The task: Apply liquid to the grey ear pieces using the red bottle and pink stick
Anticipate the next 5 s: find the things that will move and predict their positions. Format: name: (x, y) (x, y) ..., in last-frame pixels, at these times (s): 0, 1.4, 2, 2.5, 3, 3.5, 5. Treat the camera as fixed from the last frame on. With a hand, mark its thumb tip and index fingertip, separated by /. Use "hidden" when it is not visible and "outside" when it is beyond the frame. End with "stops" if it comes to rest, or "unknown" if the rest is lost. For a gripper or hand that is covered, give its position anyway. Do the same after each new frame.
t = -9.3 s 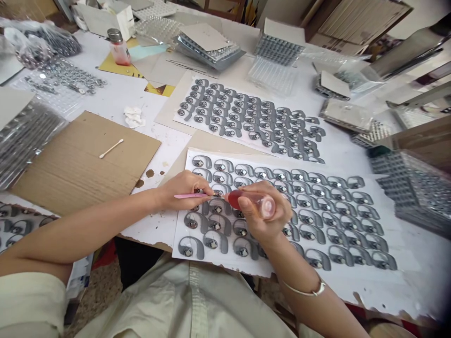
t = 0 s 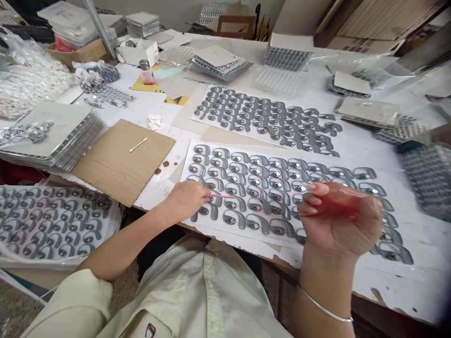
red squeeze bottle: (342, 197) (339, 195) (323, 154) (249, 164) (234, 173) (228, 174) (228, 173)
pink stick: (209, 196) (207, 192) (191, 177) (190, 203) (191, 207) (191, 213) (189, 210)
left hand: (208, 196)/(209, 197) (207, 201)/(206, 195) (209, 178)/(217, 171) (201, 194)/(210, 194) (202, 191)/(205, 194) (201, 197)/(202, 199) (200, 196)/(202, 199)
right hand: (373, 198)/(332, 191) (377, 194)/(334, 193) (374, 141)/(317, 157) (251, 156)/(244, 158) (225, 171)/(230, 167) (218, 172)/(223, 168) (220, 171)/(224, 168)

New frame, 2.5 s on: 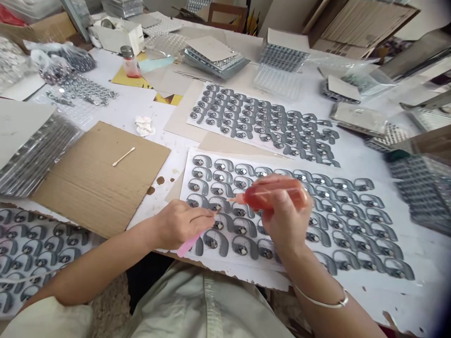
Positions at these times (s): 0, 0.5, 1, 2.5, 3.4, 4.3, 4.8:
red squeeze bottle: (271, 195) (250, 204) (243, 205) (244, 206) (246, 209) (250, 210) (249, 213)
pink stick: (193, 239) (194, 243) (194, 249) (192, 246) stops
left hand: (206, 225)/(217, 226) (208, 221)/(210, 222) (206, 227)/(205, 228) (204, 226)/(205, 227) (204, 223)/(206, 224) (205, 220)/(207, 224) (202, 221)/(202, 226)
right hand: (276, 188)/(262, 185) (239, 201)/(243, 194) (229, 202)/(235, 195) (232, 201)/(238, 198) (231, 203)/(237, 201) (235, 205)/(244, 199) (234, 208)/(242, 204)

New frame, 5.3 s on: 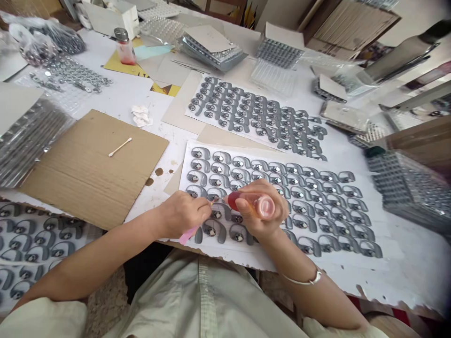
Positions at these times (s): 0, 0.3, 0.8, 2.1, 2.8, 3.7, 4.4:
red squeeze bottle: (249, 203) (249, 205) (249, 206) (247, 208) (326, 218) (250, 224) (252, 225)
pink stick: (193, 228) (193, 227) (193, 217) (191, 206) (187, 240) (199, 266) (199, 268)
left hand: (203, 210)/(198, 215) (202, 210)/(199, 214) (204, 207)/(206, 210) (207, 204)/(208, 206) (206, 228)/(211, 227) (209, 242)/(212, 238) (209, 242)/(213, 239)
right hand: (235, 198)/(242, 196) (235, 199)/(242, 198) (234, 202)/(241, 197) (234, 203)/(239, 199) (331, 214)/(308, 210) (236, 217)/(243, 214) (238, 217)/(246, 214)

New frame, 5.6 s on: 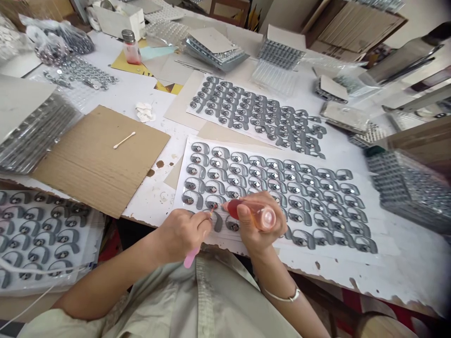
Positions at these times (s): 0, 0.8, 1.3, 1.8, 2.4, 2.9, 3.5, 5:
red squeeze bottle: (250, 213) (252, 214) (251, 218) (250, 220) (246, 222) (243, 222) (249, 222) (248, 208)
pink stick: (195, 249) (192, 247) (191, 241) (188, 228) (187, 214) (186, 212) (185, 213) (190, 225)
left hand: (201, 224)/(208, 224) (200, 221)/(209, 224) (200, 221)/(205, 224) (200, 216)/(206, 220) (204, 213)/(204, 214) (204, 213)/(204, 213) (203, 213)/(204, 214) (203, 219)/(207, 216)
right hand: (237, 205)/(246, 203) (239, 205)/(249, 203) (236, 210)/(248, 207) (235, 212)/(246, 211) (233, 214)/(243, 211) (230, 215)/(238, 211) (235, 213)/(245, 213) (265, 185)/(246, 196)

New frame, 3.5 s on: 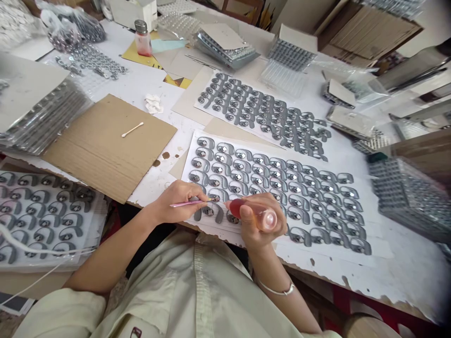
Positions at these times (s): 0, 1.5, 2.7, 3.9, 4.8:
red squeeze bottle: (252, 213) (251, 201) (273, 230) (239, 213) (240, 215)
pink stick: (190, 203) (193, 214) (182, 242) (190, 253) (188, 253)
left hand: (207, 203)/(207, 204) (207, 209)/(211, 207) (201, 227)/(206, 226) (197, 232)/(205, 233) (198, 231)/(203, 233)
right hand: (238, 204)/(248, 205) (269, 179)/(250, 189) (292, 211)/(268, 217) (227, 206)/(232, 207) (229, 208)/(235, 207)

